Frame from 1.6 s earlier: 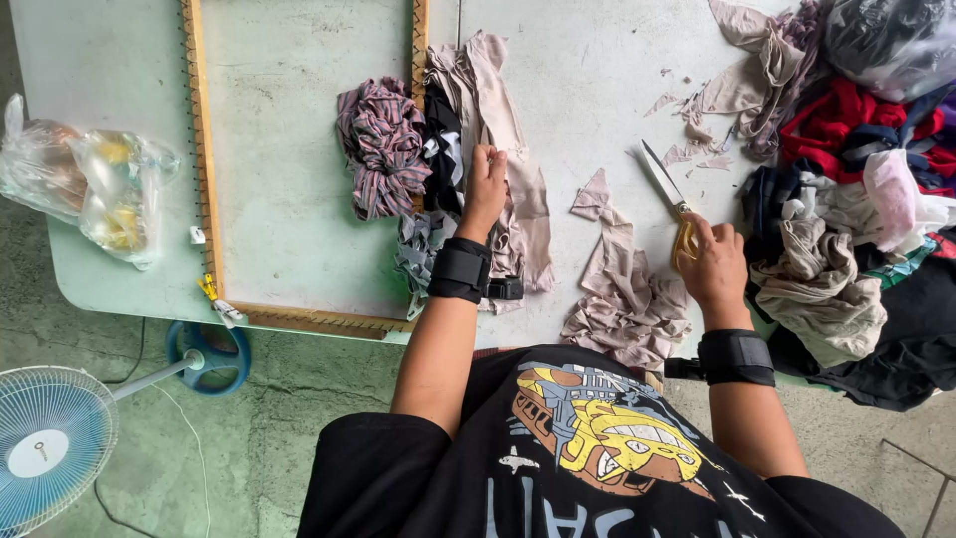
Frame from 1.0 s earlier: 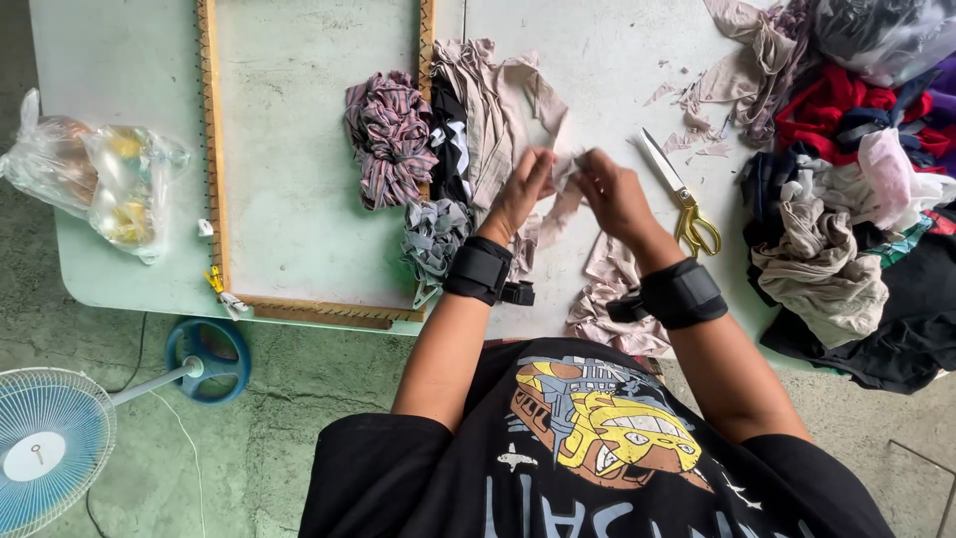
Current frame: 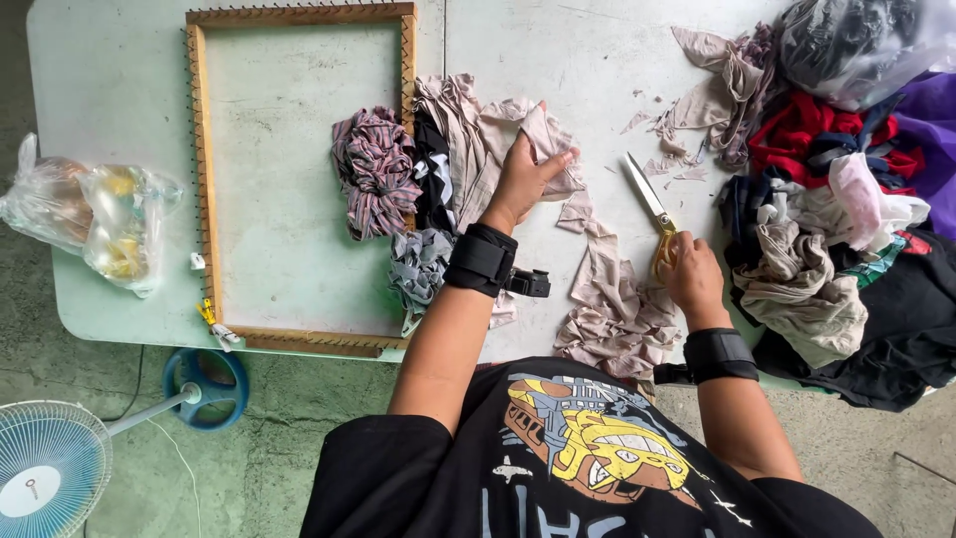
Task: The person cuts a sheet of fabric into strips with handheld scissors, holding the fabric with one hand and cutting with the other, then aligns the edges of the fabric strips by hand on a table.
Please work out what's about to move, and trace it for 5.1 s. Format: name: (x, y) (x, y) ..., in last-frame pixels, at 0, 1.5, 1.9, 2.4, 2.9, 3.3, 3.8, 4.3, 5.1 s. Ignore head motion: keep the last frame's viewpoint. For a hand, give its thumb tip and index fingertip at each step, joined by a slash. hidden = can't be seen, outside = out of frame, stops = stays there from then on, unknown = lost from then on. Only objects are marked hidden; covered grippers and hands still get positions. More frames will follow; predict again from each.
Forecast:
gold-handled scissors: (662, 223) (604, 209) (627, 207) (615, 213) stops
long beige fabric strip: (550, 146) (551, 141) (555, 139) (561, 137) (566, 138) (569, 141) (570, 139) (574, 142) (581, 142)
left hand: (569, 156)/(546, 103) (574, 162)/(535, 91) (575, 146)/(557, 100) (584, 161)/(567, 104) (597, 169)/(573, 105) (596, 166)/(573, 103) (592, 158)/(577, 102) (601, 170)/(585, 111) (603, 175)/(592, 110)
right hand: (668, 264)/(675, 244) (598, 264)/(610, 221) (613, 262)/(632, 219) (599, 273)/(621, 222) stops

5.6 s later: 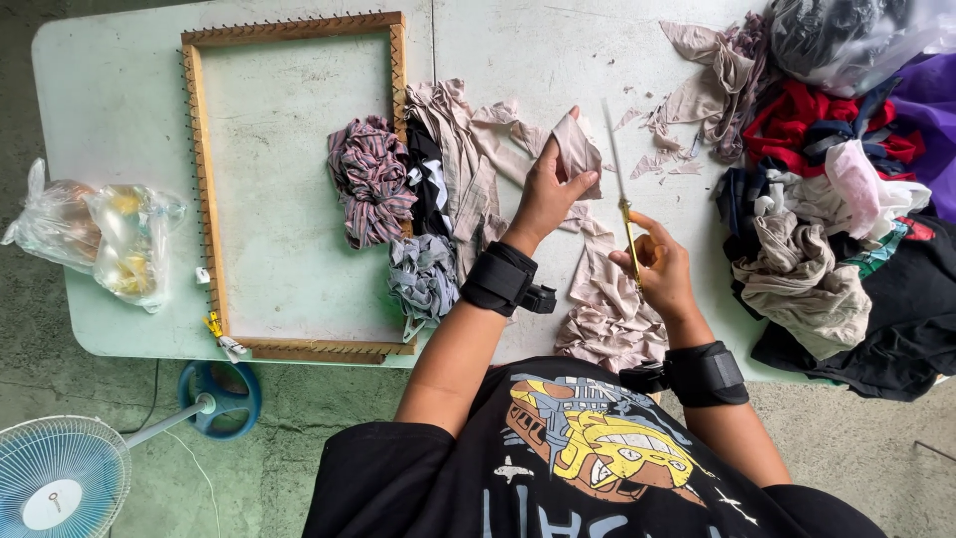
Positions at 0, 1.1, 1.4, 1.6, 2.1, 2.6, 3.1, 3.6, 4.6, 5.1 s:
gold-handled scissors: (624, 203) (653, 227) (639, 189) (642, 164) (630, 163) (623, 185) (634, 243) (620, 244) (642, 179) (648, 150)
long beige fabric strip: (575, 149) (529, 186) (563, 177) (600, 208) (594, 210) (589, 209) (564, 187) (580, 203) (602, 219) (608, 211)
left hand: (595, 174)/(575, 110) (460, 138)/(450, 114) (559, 198)/(563, 155) (586, 233)/(603, 191) (591, 238)/(605, 220) (585, 197)/(596, 187) (558, 185)/(562, 141) (573, 216)/(581, 176) (593, 229)/(611, 171) (619, 232)/(608, 203)
right hand: (608, 257)/(628, 217) (641, 275)/(659, 235) (620, 239)/(638, 202) (619, 212)/(634, 177) (601, 217)/(630, 175) (601, 242)/(623, 197) (644, 289)/(639, 248) (632, 293)/(620, 246) (625, 233)/(638, 189) (616, 199)/(647, 162)

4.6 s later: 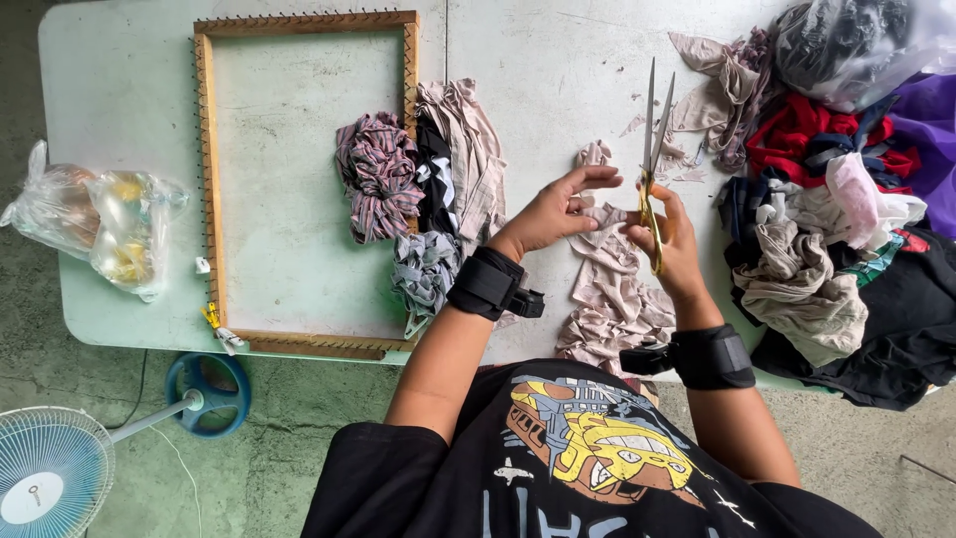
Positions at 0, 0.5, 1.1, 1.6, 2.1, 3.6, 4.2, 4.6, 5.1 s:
gold-handled scissors: (647, 178) (654, 150) (666, 155) (739, 139) (681, 148) (616, 200) (614, 202) (620, 198) (673, 158)
long beige fabric strip: (606, 217) (612, 209) (609, 211) (624, 207) (619, 203) (588, 170) (582, 166) (589, 167) (625, 197)
left hand: (597, 226)/(617, 169) (622, 230)/(612, 201) (584, 192)/(599, 184) (575, 232)/(580, 235) (608, 212)/(616, 192) (583, 138)/(586, 139) (570, 132)/(575, 131) (583, 141)/(588, 139) (625, 189)/(618, 182)
right hand: (629, 231)/(642, 189) (621, 197)/(652, 162) (630, 206)/(656, 168) (680, 185)/(723, 147) (637, 207)/(665, 158) (596, 256)/(619, 208) (602, 254)/(625, 215) (603, 249)/(628, 211) (633, 209)/(666, 171)

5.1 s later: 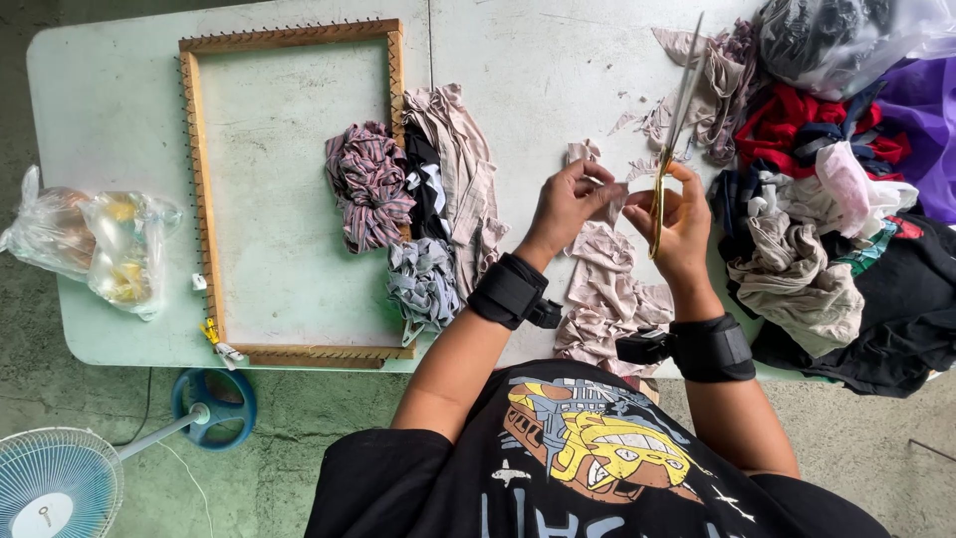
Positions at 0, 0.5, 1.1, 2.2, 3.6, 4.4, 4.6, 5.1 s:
gold-handled scissors: (665, 157) (679, 146) (630, 207) (620, 201) (760, 149) (694, 207) (698, 213) (683, 218)
long beige fabric strip: (618, 197) (629, 201) (590, 199) (593, 187) (615, 220) (577, 233) stops
short beige fabric piece: (581, 152) (581, 152) hidden hidden hidden (566, 168) (565, 166) (562, 154)
left hand: (618, 190)/(611, 182) (635, 221)/(626, 197) (588, 166)/(593, 161) (591, 170)/(598, 162) (552, 257)/(547, 255) (521, 214)/(516, 202) (556, 184)/(546, 177) (560, 162)/(549, 167)
right hand: (627, 208)/(659, 170) (636, 192)/(669, 157) (611, 260)/(637, 202) (605, 255)/(633, 212) (702, 194)/(749, 165) (673, 243)/(702, 218) (677, 251)/(705, 225) (668, 260)/(694, 231)

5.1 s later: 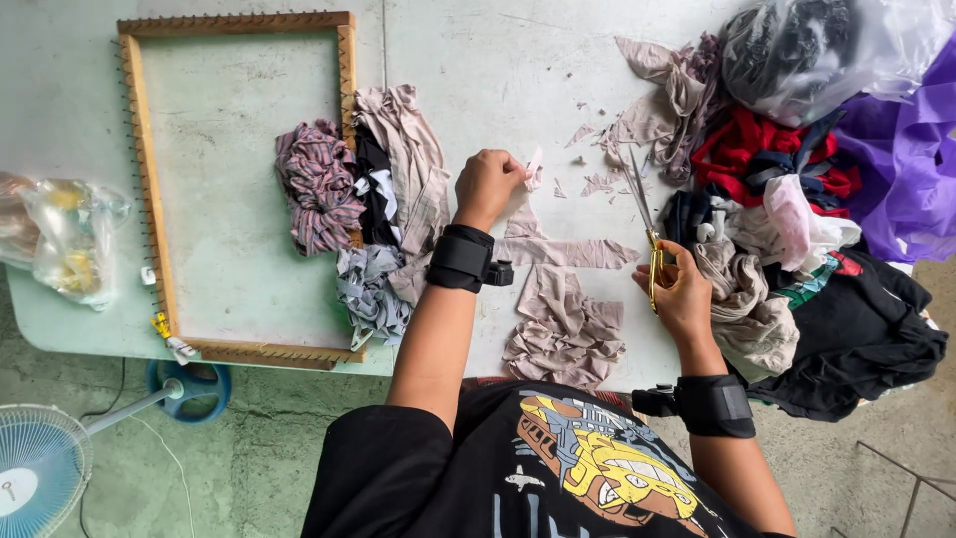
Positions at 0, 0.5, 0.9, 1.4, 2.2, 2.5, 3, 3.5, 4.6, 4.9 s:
gold-handled scissors: (653, 235) (592, 191) (600, 185) (625, 186) (629, 163) (612, 175) (612, 177) (649, 162) (594, 202) (570, 244)
short beige fabric piece: (532, 170) (535, 226) (554, 242) (560, 242) (566, 249) (569, 236) (564, 231) (569, 220) (531, 208) (526, 192)
left hand: (531, 174)/(520, 179) (533, 209)/(528, 219) (554, 262)/(551, 237) (564, 241)/(565, 238) (561, 224)/(541, 188) (574, 231)/(584, 211) (552, 215)/(569, 213) (555, 231)/(553, 221) (527, 191)/(533, 192) (513, 171)/(521, 166)
right hand: (637, 277)/(663, 248) (569, 247)/(596, 202) (566, 239)/(597, 195) (581, 234)/(623, 190) (586, 217)/(619, 169) (580, 223)/(615, 174) (584, 231)/(600, 184) (598, 213)/(633, 165) (576, 255)/(595, 201) (564, 300)/(574, 246)

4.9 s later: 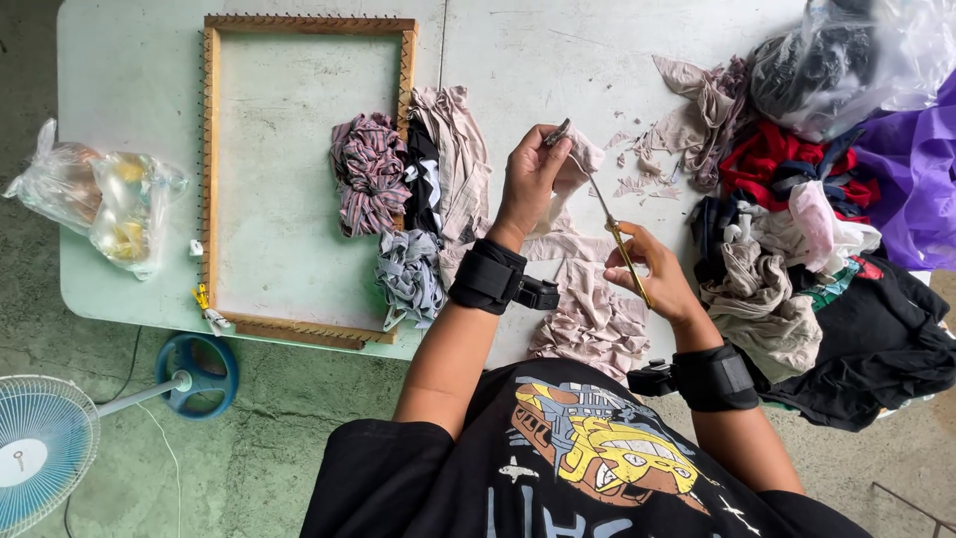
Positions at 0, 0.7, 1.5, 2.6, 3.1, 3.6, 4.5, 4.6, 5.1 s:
gold-handled scissors: (611, 223) (610, 207) (617, 212) (655, 149) (658, 143) (617, 213) stops
short beige fabric piece: (577, 164) (575, 170) (581, 171) (606, 199) (612, 196) (578, 182) (579, 187) stops
left hand: (567, 142)/(573, 141) (573, 150)/(578, 151) (581, 152)/(585, 157) (611, 195)/(612, 183) (608, 195)/(605, 191) (580, 161)/(582, 156) (577, 162)/(578, 160) (577, 161)/(577, 159) (582, 174)/(579, 173)
right hand: (603, 275)/(614, 226) (599, 261)/(613, 220) (603, 261)/(620, 223) (619, 191)/(657, 150) (619, 195)/(654, 153) (603, 266)/(621, 217) (602, 265)/(623, 226) (602, 267)/(622, 227) (605, 273)/(621, 225)

